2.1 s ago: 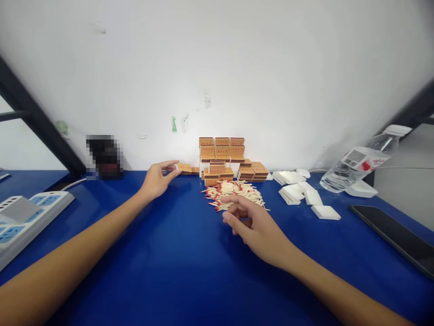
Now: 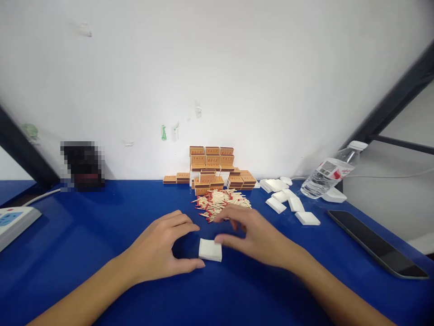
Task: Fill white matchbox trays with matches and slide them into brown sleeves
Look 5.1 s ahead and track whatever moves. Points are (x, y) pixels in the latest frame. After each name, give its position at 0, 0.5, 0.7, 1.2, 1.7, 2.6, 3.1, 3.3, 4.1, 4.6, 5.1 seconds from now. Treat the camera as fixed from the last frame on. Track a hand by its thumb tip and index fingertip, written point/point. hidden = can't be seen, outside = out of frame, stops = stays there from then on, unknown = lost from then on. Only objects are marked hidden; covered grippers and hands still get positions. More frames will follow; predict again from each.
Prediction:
white matchbox tray: (210, 250) (210, 249) (210, 249) (210, 249) (210, 250) (218, 246) (211, 246) (210, 244) (210, 243) (207, 242) (207, 239)
brown matchbox sleeve: (248, 177) (248, 177) (253, 176) (187, 231) (179, 224) (165, 224) stops
red-tipped match: hidden hidden hidden hidden hidden hidden hidden (222, 223) (226, 227) (207, 246) (207, 246)
left hand: (203, 264)/(204, 232) (203, 260)/(204, 234) (202, 249)/(202, 228) (194, 236)/(196, 216) (180, 229)/(182, 220) (209, 251)/(212, 230) (207, 256)/(207, 251) (207, 256)/(210, 229) (204, 255)/(206, 241) (204, 252)/(204, 240) (203, 249)/(202, 237)
right hand: (214, 239)/(214, 226) (247, 178)/(259, 185) (254, 168)/(264, 179) (194, 226)/(199, 237) (209, 263)/(210, 237) (235, 219)/(240, 222) (242, 215)/(240, 218) (231, 223)/(231, 228) (228, 223)/(227, 229) (216, 227)/(212, 231) (221, 218)/(224, 222)

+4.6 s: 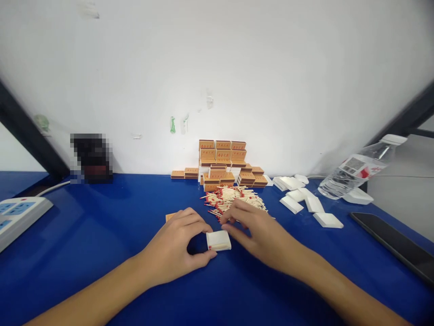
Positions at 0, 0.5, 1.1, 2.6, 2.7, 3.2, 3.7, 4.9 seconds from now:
white matchbox tray: (218, 241) (218, 237) (219, 239) (213, 232) (214, 234) (215, 237) (217, 238) (219, 241)
left hand: (215, 250)/(215, 238) (214, 248)/(213, 235) (215, 249)/(212, 236) (209, 242)/(214, 207) (209, 242)/(214, 206) (210, 244)/(216, 206) (210, 245)/(216, 207) (212, 249)/(221, 212)
right hand: (227, 225)/(224, 229) (232, 216)/(236, 220) (230, 222)/(232, 223) (219, 210)/(222, 213) (220, 210)/(223, 212) (230, 209)/(232, 214) (233, 222)/(237, 228) (222, 236)/(225, 240)

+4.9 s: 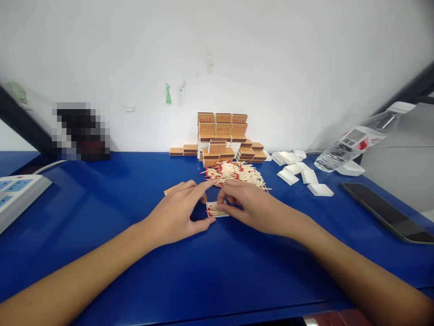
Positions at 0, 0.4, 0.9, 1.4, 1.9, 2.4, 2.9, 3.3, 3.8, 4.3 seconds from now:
red-tipped match: hidden (232, 189) (224, 197) (218, 211) hidden hidden hidden hidden hidden hidden
right hand: (220, 205)/(223, 208) (237, 188)/(239, 191) (231, 198)/(236, 203) (217, 213)/(209, 219) (230, 197)/(218, 205) (232, 193)/(237, 197) (218, 187)/(221, 188) (221, 197)/(223, 201) (231, 189)/(234, 192) (232, 189)/(240, 193)

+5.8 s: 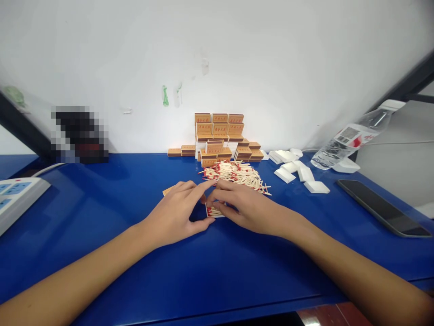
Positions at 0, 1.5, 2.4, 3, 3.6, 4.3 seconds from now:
white matchbox tray: (216, 210) (212, 197) (214, 204) (214, 205) (216, 208) (216, 208)
red-tipped match: hidden (230, 190) (227, 191) (228, 193) (221, 199) hidden
left hand: (212, 215)/(218, 181) (208, 203)/(211, 190) (211, 211)/(212, 201) (211, 213)/(212, 200) (213, 215)/(215, 191) (212, 216)/(216, 187)
right hand: (218, 205)/(210, 212) (226, 182)/(220, 182) (230, 190)/(231, 191) (234, 189)/(237, 193) (221, 200)/(222, 203) (219, 197)/(220, 200)

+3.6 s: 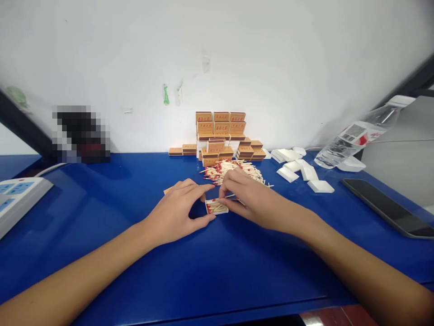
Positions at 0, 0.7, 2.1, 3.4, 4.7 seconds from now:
right hand: (222, 199)/(223, 203) (220, 196)/(221, 200) (243, 205)/(252, 203) (227, 196)/(229, 200) (227, 194)/(228, 194)

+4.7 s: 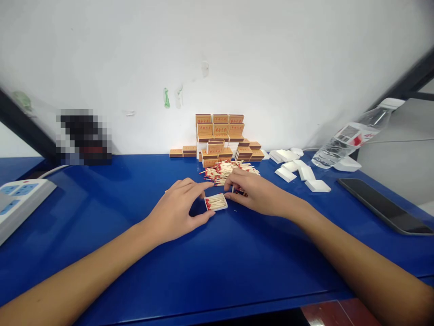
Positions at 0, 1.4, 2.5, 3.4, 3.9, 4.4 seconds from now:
right hand: (227, 194)/(228, 194) (231, 197)/(234, 199) (227, 205)/(215, 210) (222, 206)/(220, 209) (243, 195)/(242, 196) (242, 197)/(246, 199)

